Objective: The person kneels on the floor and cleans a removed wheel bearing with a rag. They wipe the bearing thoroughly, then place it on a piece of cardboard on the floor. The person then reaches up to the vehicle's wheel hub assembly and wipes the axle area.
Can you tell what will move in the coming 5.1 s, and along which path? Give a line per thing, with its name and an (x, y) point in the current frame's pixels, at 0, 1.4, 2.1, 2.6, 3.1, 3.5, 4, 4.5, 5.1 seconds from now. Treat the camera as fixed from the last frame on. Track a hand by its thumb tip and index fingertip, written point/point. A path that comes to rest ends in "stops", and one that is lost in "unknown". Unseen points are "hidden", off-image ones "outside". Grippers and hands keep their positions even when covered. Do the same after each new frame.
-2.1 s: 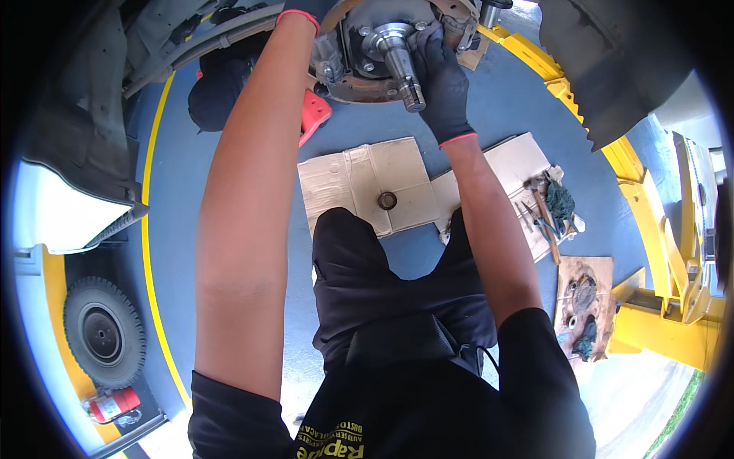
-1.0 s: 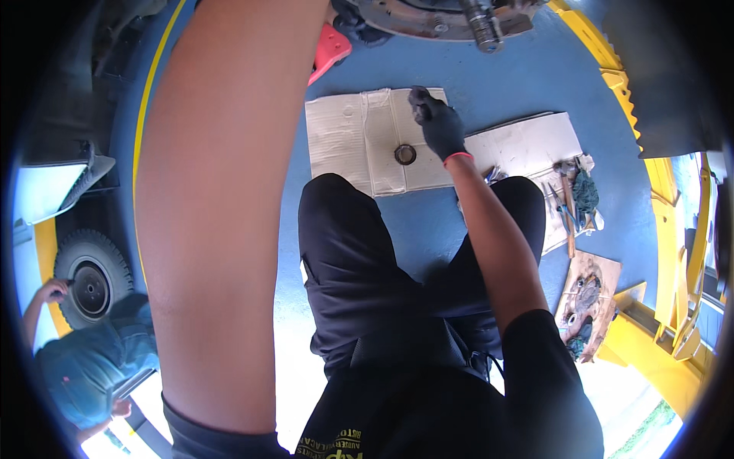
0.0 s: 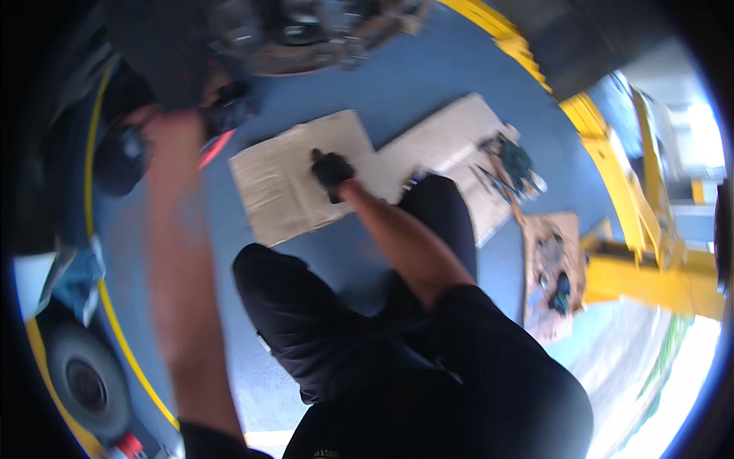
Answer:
metal bearing ring: hidden (264, 164) (271, 171) (270, 168) (270, 172) (278, 183) (251, 147) hidden hidden
greasy reddish rag: (321, 162) (277, 163) (281, 177) (283, 172) (281, 173) (288, 185) (272, 153) (255, 173) (250, 183)
left hand: (196, 20)/outside (241, 175)/(261, 149) (245, 163)/(279, 150) (239, 169)/(267, 150) (247, 164)/(264, 160) (252, 171)/(268, 162) (229, 134)/(260, 120) (224, 156)/(240, 149) (198, 158)/(225, 169)
right hand: (314, 173)/(313, 166) (326, 140)/(315, 136) (434, 360)/(427, 350) (444, 356)/(440, 347) (437, 336)/(433, 328) (436, 323)/(433, 314) (363, 232)/(354, 213) (361, 167)/(335, 142) (303, 192)/(296, 182)

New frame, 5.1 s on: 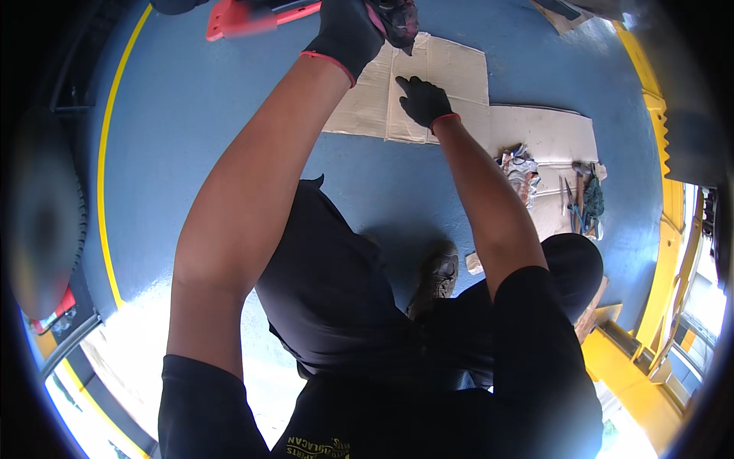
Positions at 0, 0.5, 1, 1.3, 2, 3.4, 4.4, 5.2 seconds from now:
greasy reddish rag: (397, 23) (375, 101) (322, 121) (322, 122) (320, 123) (323, 119) (448, 3) (484, 11)
left hand: outside (364, 104)/(378, 94) (372, 117)/(382, 91) (369, 117)/(382, 95) (368, 116)/(381, 93) (369, 117)/(382, 93) outside outside
right hand: (404, 95)/(402, 82) (409, 104)/(405, 88) (413, 89)/(408, 78) (395, 100)/(395, 91) (412, 114)/(402, 103) (426, 80)/(422, 67) (512, 41)/(491, 23) (548, 36)/(536, 6)

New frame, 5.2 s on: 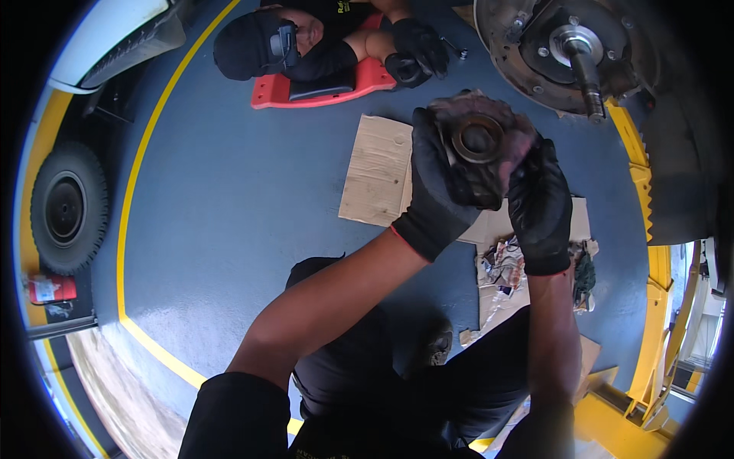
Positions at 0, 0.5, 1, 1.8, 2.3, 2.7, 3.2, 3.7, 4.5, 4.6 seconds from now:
metal bearing ring: (477, 138) (488, 134) (519, 151) (486, 147) (488, 153) (488, 157) (495, 160) (508, 161) (526, 169) (527, 167)
greasy reddish rag: (482, 149) (487, 131) (512, 149) (482, 169) (493, 168) (490, 170) (494, 164) (507, 178) (529, 171) (530, 168)
left hand: (439, 109)/(491, 105) (456, 116)/(500, 109) (484, 123)/(529, 127) (425, 111)/(503, 121) (415, 107)/(496, 107) (426, 108)/(495, 108) (428, 108)/(506, 105) (447, 117)/(508, 114) (549, 210)/(541, 132) (549, 210)/(539, 127)
right hand: (530, 162)/(526, 133) (506, 168)/(525, 126) (539, 155)/(527, 140) (506, 164)/(509, 152) (489, 181)/(508, 142) (556, 150)/(519, 126) (513, 165)/(507, 136) (556, 167)/(540, 139) (571, 169)/(539, 138) (577, 167)/(543, 132)

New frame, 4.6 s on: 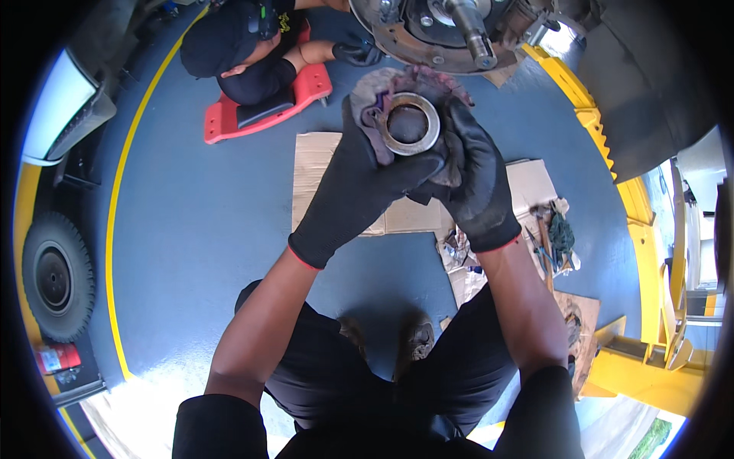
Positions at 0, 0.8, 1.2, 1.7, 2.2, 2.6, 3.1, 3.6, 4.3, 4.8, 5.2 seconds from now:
metal bearing ring: (408, 124) (397, 122) (418, 119) (417, 105) (409, 132) (403, 136) (411, 93) (412, 103) (402, 97) (404, 123) (400, 125)
greasy reddish rag: (413, 124) (414, 110) (419, 135) (428, 134) (438, 146) (421, 147) (424, 136) (427, 145) (430, 133) (448, 128) (421, 162)
left hand: (441, 155)/(407, 82) (421, 163)/(376, 70) (420, 151)/(372, 68) (407, 149)/(398, 78) (408, 175)/(399, 83) (412, 179)/(400, 83) (403, 133)/(376, 125) (406, 130)/(387, 141) (381, 123)/(368, 108) (388, 128)/(382, 103) (398, 147)/(394, 116)
right hand: (466, 105)/(423, 87) (426, 129)/(433, 92) (441, 112)/(452, 76) (433, 115)/(427, 99) (416, 141)/(428, 89) (425, 108)/(414, 96) (451, 94)/(429, 90) (454, 100)/(437, 95) (429, 120)/(444, 77) (480, 99)/(453, 90) (422, 123)/(422, 105)

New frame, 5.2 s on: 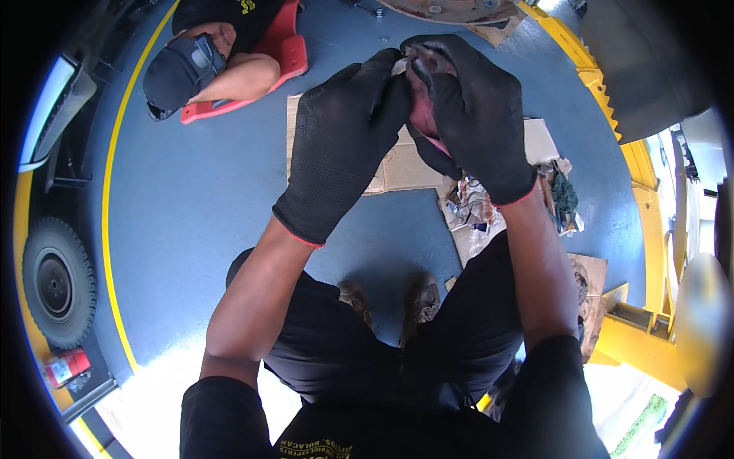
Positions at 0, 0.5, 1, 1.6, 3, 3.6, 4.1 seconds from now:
metal bearing ring: (403, 68) hidden hidden (404, 100) hidden (453, 60) (372, 94)
greasy reddish rag: (428, 106) (406, 89) (386, 94) (451, 70) (413, 64) (452, 66) (382, 82)
left hand: (401, 91)/(395, 60) (381, 97)/(381, 64) (368, 107)/(365, 88) (391, 97)/(382, 85) (398, 80)/(381, 52) (394, 75)/(379, 42) (390, 111)/(391, 53)
right hand: (428, 63)/(426, 46) (429, 63)/(417, 27) (389, 77)/(392, 65) (464, 39)/(429, 45) (401, 51)/(394, 37) (489, 36)/(464, 26) (403, 50)/(419, 39)

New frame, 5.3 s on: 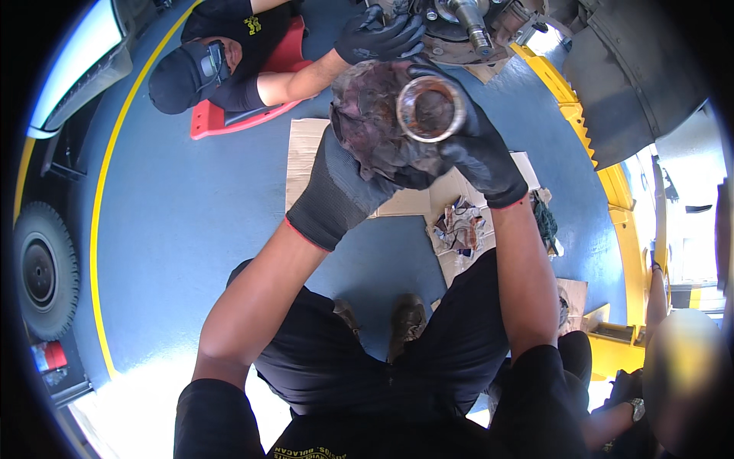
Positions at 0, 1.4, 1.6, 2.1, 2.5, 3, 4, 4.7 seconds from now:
metal bearing ring: (431, 109) (335, 135) (332, 175) (321, 198) (333, 198) (340, 202) (398, 178) hidden
greasy reddish rag: (378, 124) (333, 142) (334, 177) (321, 202) (331, 204) (341, 211) (378, 204) (431, 164)
dirty gray rag: (562, 310) (562, 310) (562, 310) (562, 310) (565, 307) (582, 291) (612, 173) (481, 244)
left hand: (397, 145)/(397, 88) (324, 124)/(347, 110) (329, 152)/(346, 145) (325, 188)/(327, 177) (336, 189)/(340, 180) (342, 191)/(352, 182) (327, 137)/(392, 121) (430, 230)/(424, 185)
right hand: (430, 142)/(419, 74) (502, 202)/(499, 218) (530, 254)/(521, 259) (545, 321)/(548, 317) (550, 305)/(556, 313) (580, 300)/(579, 296) (530, 227)/(559, 188) (459, 199)/(483, 150)

